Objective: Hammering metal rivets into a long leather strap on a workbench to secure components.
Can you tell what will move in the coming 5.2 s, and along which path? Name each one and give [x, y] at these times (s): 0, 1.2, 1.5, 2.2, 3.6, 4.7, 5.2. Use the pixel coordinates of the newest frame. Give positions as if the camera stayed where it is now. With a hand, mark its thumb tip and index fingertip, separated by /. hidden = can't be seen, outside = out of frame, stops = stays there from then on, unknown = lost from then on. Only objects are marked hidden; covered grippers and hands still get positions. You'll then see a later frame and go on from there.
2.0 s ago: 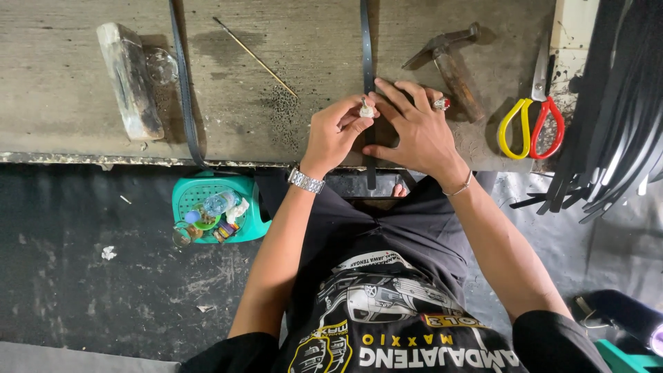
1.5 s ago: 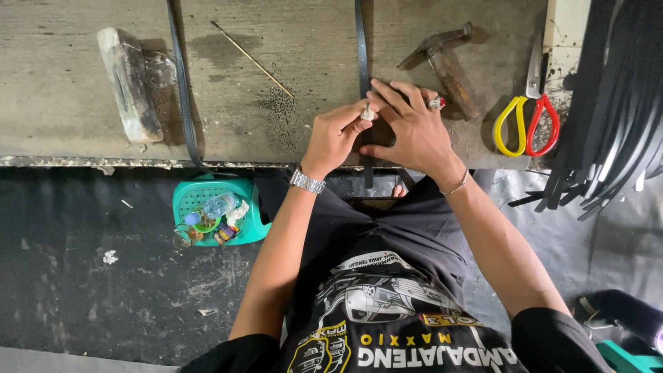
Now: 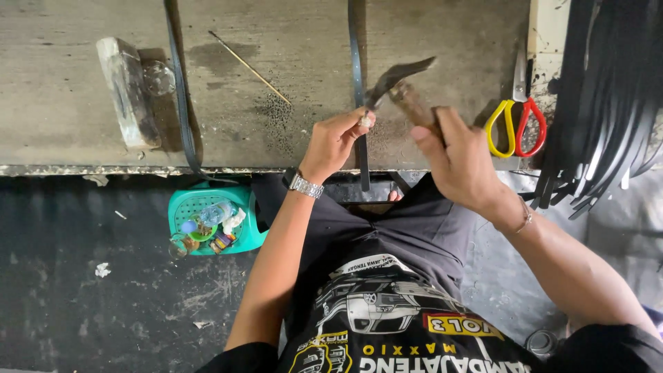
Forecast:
wooden-handled hammer: [414, 108] [443, 60] [443, 60] [443, 60] [447, 70] stops
metal punch with white wrapping: [366, 121] [347, 104] [351, 104] [364, 114] [365, 115] [351, 103] [351, 103]
left hand: [371, 128]/[373, 110] [347, 107]/[351, 93] [355, 110]/[358, 95] [360, 121]/[365, 104] [368, 118]/[370, 103] [354, 106]/[357, 94] [354, 107]/[357, 94]
right hand: [416, 129]/[431, 137] [357, 151]/[364, 107] [358, 150]/[364, 108] [406, 104]/[409, 80] [448, 89]/[463, 71] [357, 145]/[367, 113] [357, 146]/[367, 112]

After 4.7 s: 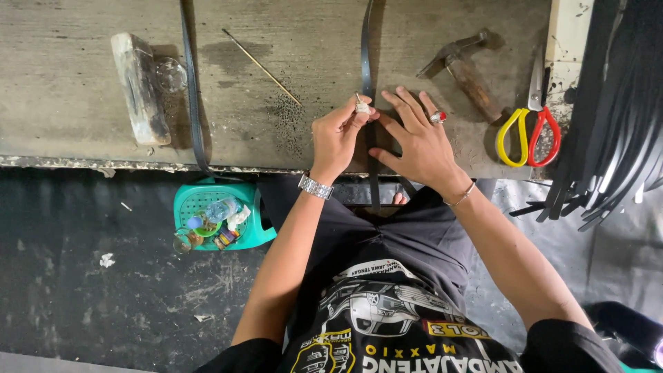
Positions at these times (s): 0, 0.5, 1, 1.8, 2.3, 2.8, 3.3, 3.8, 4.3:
wooden-handled hammer: [466, 77] [466, 77] [466, 77] [446, 122] [471, 82] stops
metal punch with white wrapping: [363, 107] [363, 107] [371, 114] [376, 117] [375, 118] [374, 115] [357, 106] [363, 109] [367, 111]
left hand: [365, 110]/[369, 98] [366, 111]/[370, 98] [373, 119]/[376, 104] [378, 124]/[380, 107] [378, 124]/[378, 107] [374, 122]/[375, 107] [358, 111]/[361, 97] [366, 112]/[369, 99] [375, 116]/[376, 103]
right hand: [367, 149]/[378, 117] [366, 150]/[378, 116] [447, 92]/[479, 69] [441, 147]/[449, 133] [463, 96]/[481, 81] [369, 143]/[376, 110] [364, 153]/[373, 116] stops

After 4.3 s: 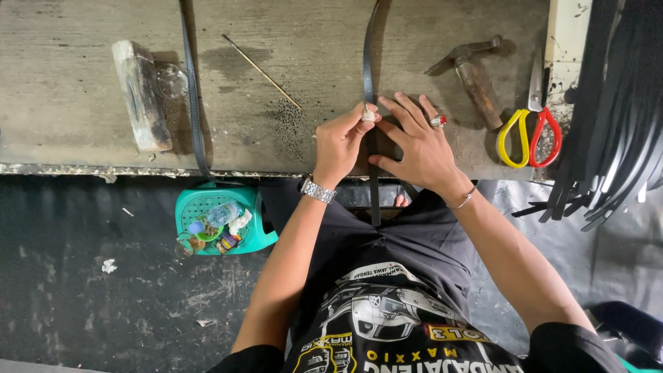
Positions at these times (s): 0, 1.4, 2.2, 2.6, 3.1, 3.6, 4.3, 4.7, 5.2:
wooden-handled hammer: [473, 81] [424, 114] [470, 75] [470, 75] [470, 75] [470, 75] [467, 87] [414, 121] [442, 98]
metal punch with white wrapping: [368, 115] [376, 120] [344, 100] [359, 109] [362, 110] [366, 112] [375, 118] stops
left hand: [376, 120]/[377, 107] [375, 127]/[376, 111] [344, 104]/[348, 93] [365, 113]/[367, 100] [367, 114]/[369, 102] [373, 117]/[376, 105] [374, 124]/[381, 111] stops
right hand: [365, 158]/[376, 122] [423, 134]/[434, 113] [365, 148]/[370, 106] [364, 158]/[373, 113] [364, 157]/[374, 116] [364, 157]/[374, 115] [457, 96]/[478, 93] [421, 142]/[434, 135] [439, 117]/[458, 105]

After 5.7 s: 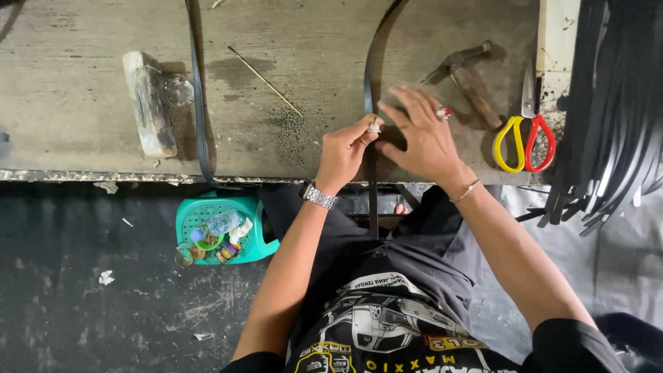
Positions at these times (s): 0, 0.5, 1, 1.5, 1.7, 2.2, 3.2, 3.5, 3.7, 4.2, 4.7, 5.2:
wooden-handled hammer: [468, 86] [468, 86] [468, 86] [468, 86] [468, 86] [434, 100] [453, 79] [460, 89] stops
metal punch with white wrapping: [374, 126] [353, 113] [359, 115] [367, 121] [367, 125] [368, 126] [372, 127] [367, 126] [344, 113] [357, 116] [361, 118] [367, 122]
left hand: [380, 133]/[380, 117] [353, 117]/[359, 104] [361, 119]/[365, 107] [369, 126]/[374, 114] [365, 133]/[367, 112] [368, 132]/[370, 117] [373, 133]/[375, 117] [369, 132]/[371, 115] [343, 116]/[348, 103] [361, 121]/[364, 108] [366, 121]/[368, 109] [373, 127]/[374, 113]
right hand: [381, 145]/[378, 105] [367, 160]/[374, 125] [368, 160]/[374, 126] [364, 160]/[382, 112] [440, 100]/[463, 72] [428, 123]/[443, 119] [455, 114]/[461, 81] [362, 153]/[365, 111] [362, 160]/[365, 119] [362, 166]/[368, 117] [361, 166]/[368, 119] [369, 156]/[381, 113]

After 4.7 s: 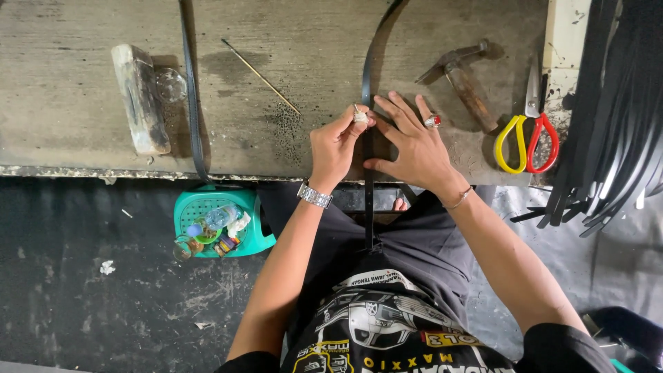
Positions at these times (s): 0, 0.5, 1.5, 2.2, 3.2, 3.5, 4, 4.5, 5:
wooden-handled hammer: [465, 87] [465, 87] [447, 129] [464, 84] stops
metal punch with white wrapping: [360, 116] [367, 120] [374, 125] [372, 125] [357, 112] [358, 113] stops
left hand: [366, 120]/[369, 107] [373, 125]/[375, 111] [376, 130]/[378, 113] [376, 132]/[376, 115] [361, 116]/[363, 102] [362, 116]/[364, 103] stops
right hand: [360, 166]/[368, 117] [368, 155]/[381, 111] [446, 153]/[452, 144] [408, 120]/[409, 95] [363, 156]/[371, 122] stops

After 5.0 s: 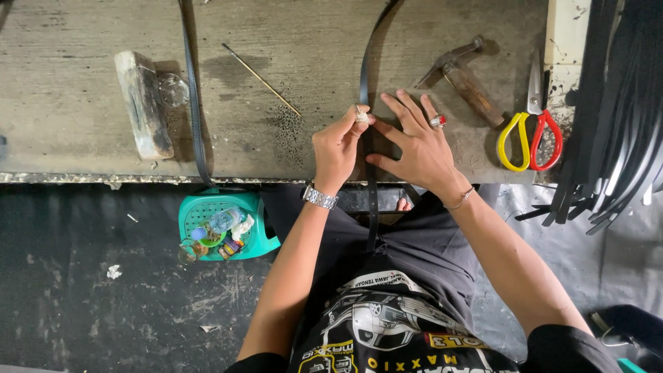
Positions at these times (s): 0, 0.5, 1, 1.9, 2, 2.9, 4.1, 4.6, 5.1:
wooden-handled hammer: [464, 85] [464, 85] [464, 85] [409, 118] [421, 119] [462, 84] stops
metal punch with white wrapping: [362, 116] [362, 117] [368, 121] [373, 124] [372, 121] [370, 123] [368, 121] [370, 122] [350, 114]
right hand: [362, 158]/[371, 122] [362, 158]/[371, 122] [408, 120]/[412, 103] [416, 141]/[436, 141] [426, 145]/[443, 147] [398, 128]/[401, 97] [368, 140]/[381, 123] [366, 148]/[370, 110] [361, 154]/[370, 118]

